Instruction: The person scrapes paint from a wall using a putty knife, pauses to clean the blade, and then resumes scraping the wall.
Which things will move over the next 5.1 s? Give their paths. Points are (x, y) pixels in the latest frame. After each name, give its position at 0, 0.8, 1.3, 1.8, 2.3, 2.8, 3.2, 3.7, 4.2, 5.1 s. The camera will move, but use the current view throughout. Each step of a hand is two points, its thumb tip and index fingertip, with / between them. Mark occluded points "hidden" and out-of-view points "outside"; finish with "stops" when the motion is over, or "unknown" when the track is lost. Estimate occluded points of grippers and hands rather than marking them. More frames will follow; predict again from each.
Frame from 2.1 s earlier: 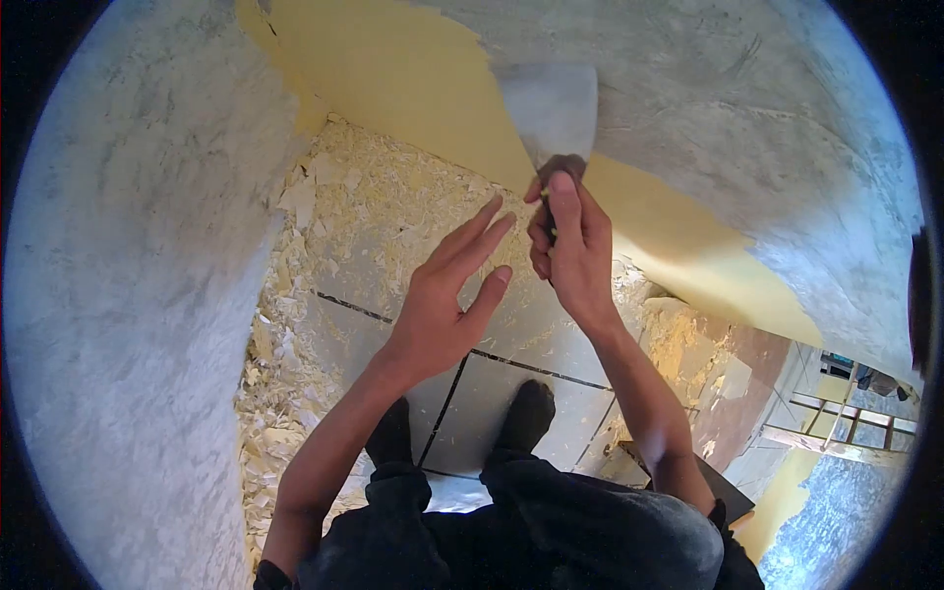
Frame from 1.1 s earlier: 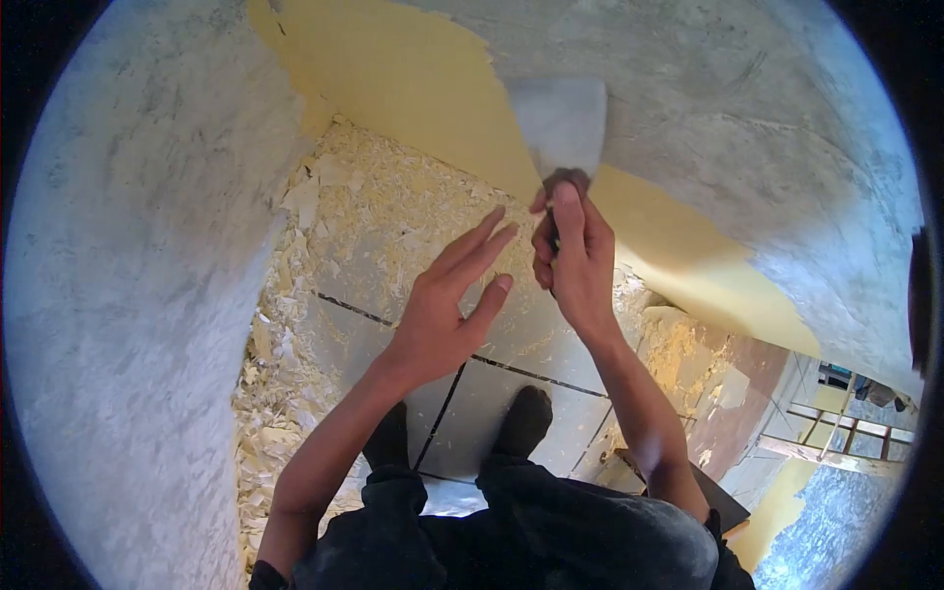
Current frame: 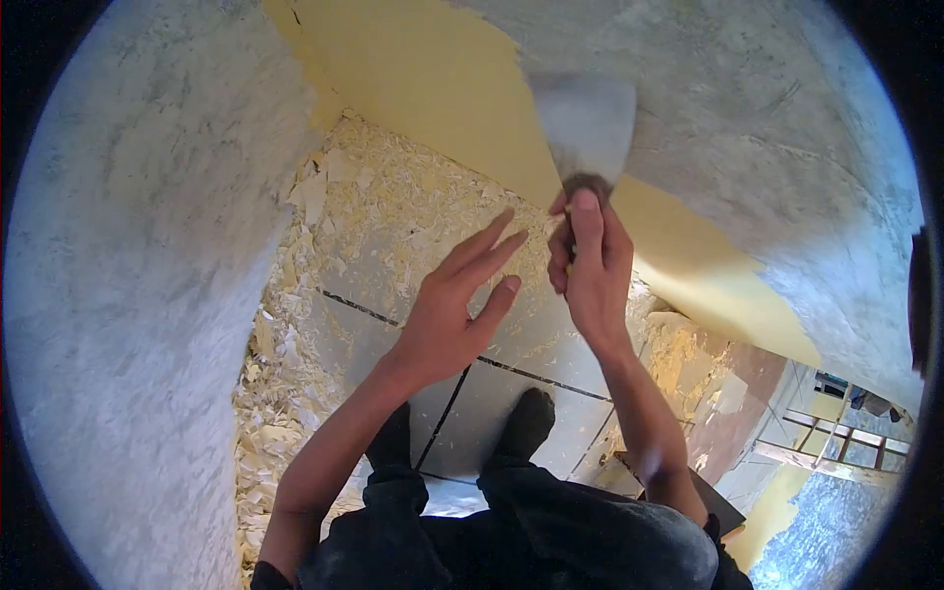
putty knife with black and yellow handle: (587, 173) (577, 150) (590, 172) (590, 170) (599, 204) (599, 215) (589, 215) (592, 202) (590, 191) (603, 183)
left hand: (512, 283)/(524, 233) (504, 282)/(514, 233) (499, 286)/(510, 237) (515, 297)/(524, 251) (524, 301)/(533, 259) (530, 303)/(539, 264) (526, 306)/(535, 264) (518, 294)/(519, 228) (530, 183)/(582, 85) (607, 205)/(599, 109)
right hand: (579, 192)/(552, 219) (564, 180)/(551, 185) (574, 192)/(556, 207) (573, 183)/(553, 204) (589, 212)/(564, 223) (584, 223)/(561, 231) (577, 228)/(559, 233) (601, 227)/(581, 180) (606, 218)/(588, 159) (591, 221)/(590, 166)

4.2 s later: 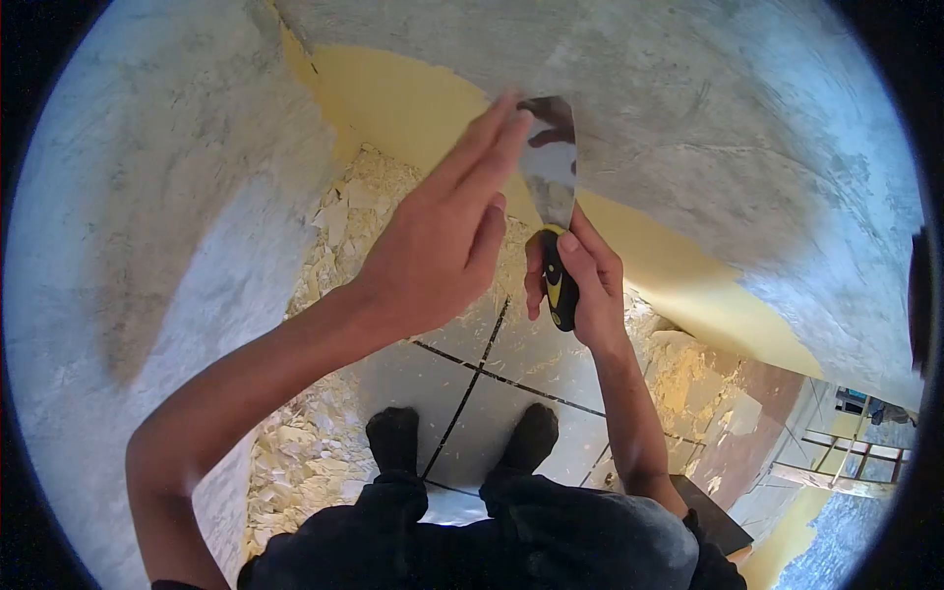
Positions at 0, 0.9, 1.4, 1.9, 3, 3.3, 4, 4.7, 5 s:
putty knife with black and yellow handle: (555, 211) (560, 202) (541, 189) (551, 180) (564, 189) (560, 186) (524, 157) (538, 170) (537, 169)
left hand: (490, 207)/(524, 122) (558, 221)/(545, 140) (550, 215)/(527, 125) (561, 216)/(531, 118) (565, 230)/(528, 109) (561, 229)/(522, 105) (550, 212)/(489, 90) (550, 223)/(493, 88) (550, 224)/(489, 88)
right hand: (566, 233)/(555, 183) (557, 237)/(557, 189) (547, 233)/(545, 183) (556, 226)/(557, 179) (551, 226)/(560, 170) (548, 226)/(558, 171) (529, 211)/(538, 158) (526, 212)/(538, 151) (530, 207)/(539, 149)

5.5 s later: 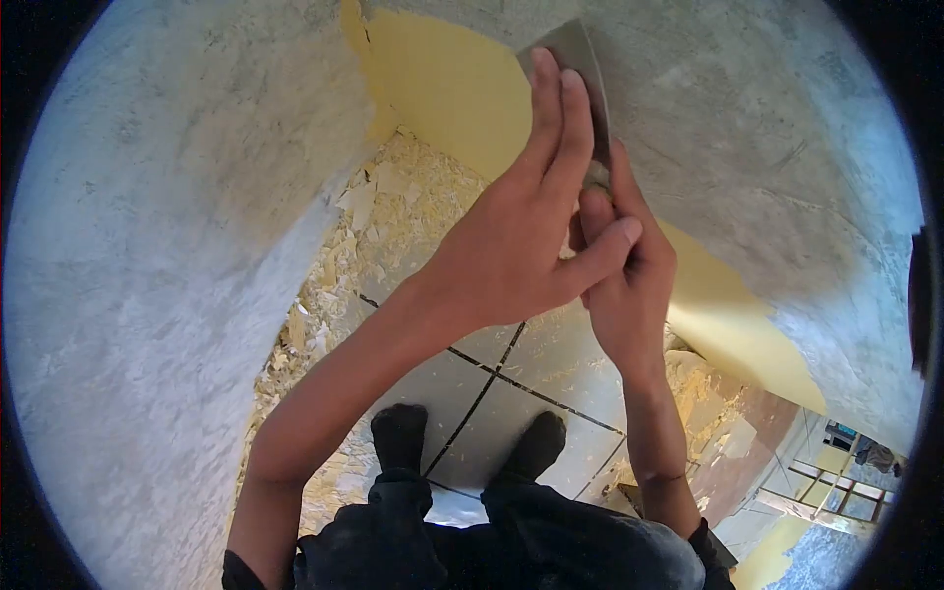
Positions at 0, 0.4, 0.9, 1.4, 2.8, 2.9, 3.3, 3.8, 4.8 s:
putty knife with black and yellow handle: (597, 153) (625, 194) (595, 162) (589, 146) (601, 164) (581, 144) (592, 160) (578, 139) (560, 138)
left hand: (627, 235)/(581, 79) (629, 258)/(601, 98) (618, 240)/(579, 84) (613, 228)/(566, 72) (611, 227)/(571, 68) (609, 213)/(552, 60) (609, 227)/(561, 64) (606, 213)/(550, 54) (590, 206)/(543, 57)
right hand: (600, 210)/(617, 150) (607, 225)/(625, 168) (591, 210)/(608, 150) (586, 193)/(601, 135) (581, 198)/(595, 135) (582, 190)/(596, 132) (577, 197)/(594, 138) (577, 179)/(595, 120) (557, 175)/(573, 120)

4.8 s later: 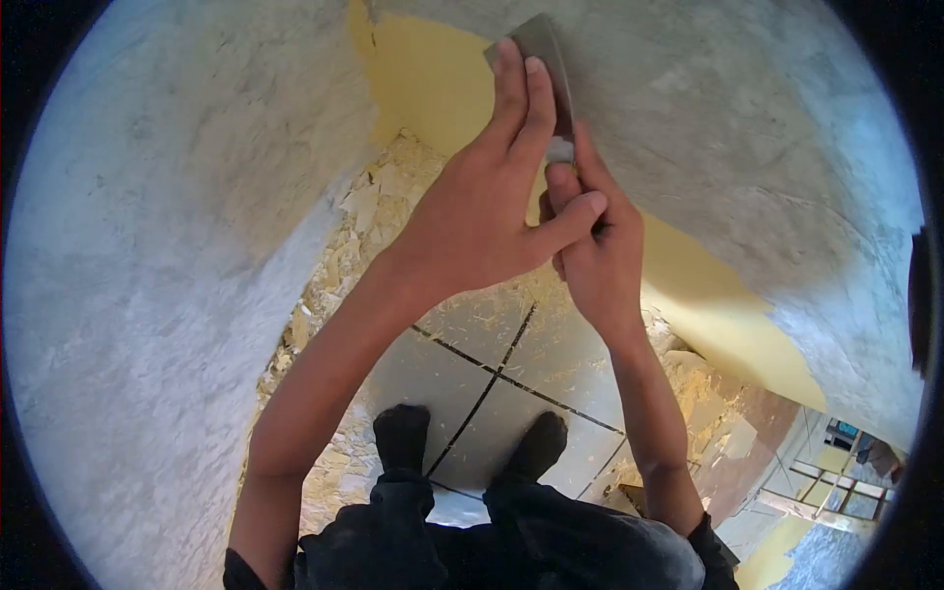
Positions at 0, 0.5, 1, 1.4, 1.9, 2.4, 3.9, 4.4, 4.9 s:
putty knife with black and yellow handle: (562, 140) (556, 288) (579, 275) (597, 257) (582, 248) (602, 261) (582, 259) (603, 266) (606, 264)
left hand: (591, 205)/(546, 62) (518, 226)/(525, 198) (502, 209)/(503, 200) (502, 201)/(514, 209) (483, 190)/(493, 201) (514, 237)/(516, 187) (493, 180)/(507, 173) (588, 270)/(588, 207) (596, 276)/(585, 203)
right hand: (559, 176)/(574, 123) (557, 336)/(563, 270) (633, 324)/(622, 270) (687, 303)/(669, 260) (673, 288)/(653, 256) (655, 298)/(661, 266) (594, 292)/(589, 252) (609, 284)/(600, 252) (614, 282)/(606, 249)

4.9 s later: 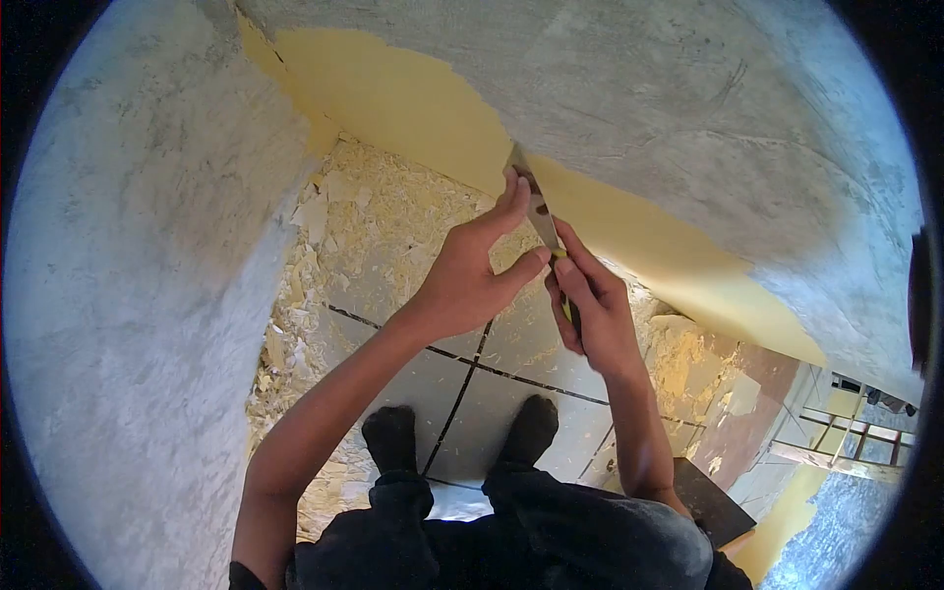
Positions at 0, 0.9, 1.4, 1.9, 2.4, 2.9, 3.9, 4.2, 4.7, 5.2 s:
putty knife with black and yellow handle: (553, 242) (555, 242) (529, 222) (522, 216) (544, 238) (536, 234) (539, 231) (531, 225) (535, 232) (513, 214)
left hand: (542, 257)/(521, 179) (542, 249)/(518, 174) (538, 247)/(508, 167) (532, 254)/(500, 161) (526, 267)/(507, 174) (531, 270)/(508, 178) (524, 277)/(503, 173) (523, 276)/(497, 173) (527, 272)/(506, 175) (525, 260)/(499, 162)
right hand: (563, 261)/(553, 224) (558, 257)/(549, 219) (544, 250)/(533, 208) (540, 239)/(530, 203) (551, 249)/(540, 214) (551, 245)/(542, 208) (545, 238)/(533, 207) (541, 237)/(529, 204) (549, 241)/(534, 205) (531, 239)/(522, 193)

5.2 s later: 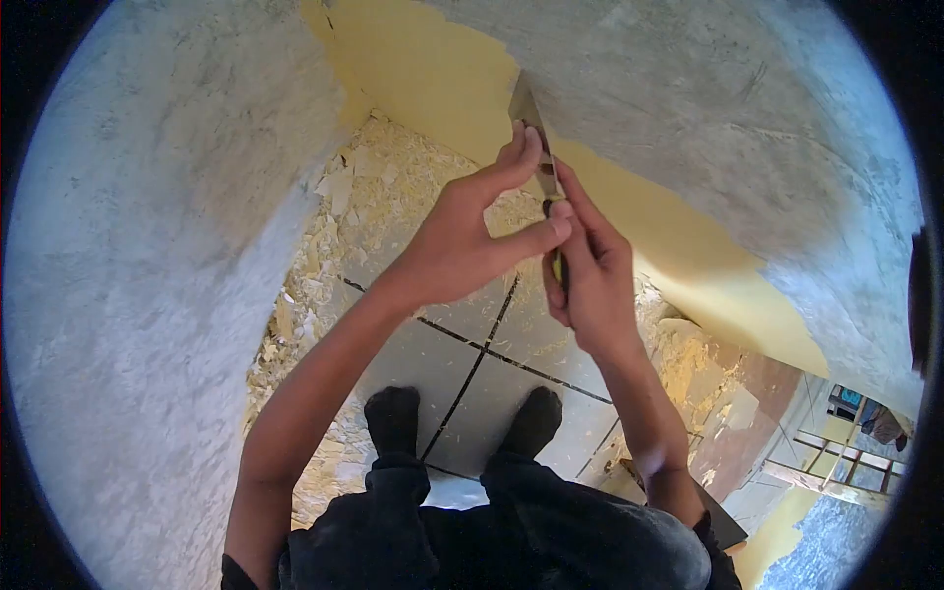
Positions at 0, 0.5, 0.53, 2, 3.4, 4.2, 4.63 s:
putty knife with black and yellow handle: (550, 189) (559, 185) (547, 178) (549, 170) (571, 218) (595, 228) (609, 244)
left hand: (559, 232)/(539, 141) (562, 235)/(538, 150) (561, 228)/(534, 146) (552, 236)/(526, 135) (520, 192)/(529, 151) (566, 264)/(575, 184) (585, 279)/(595, 191)
right hand: (566, 212)/(558, 172) (576, 206)/(560, 176) (567, 197)/(553, 166) (563, 184)/(544, 155) (573, 242)/(569, 207) (591, 259)/(596, 222) (603, 268)/(607, 230)

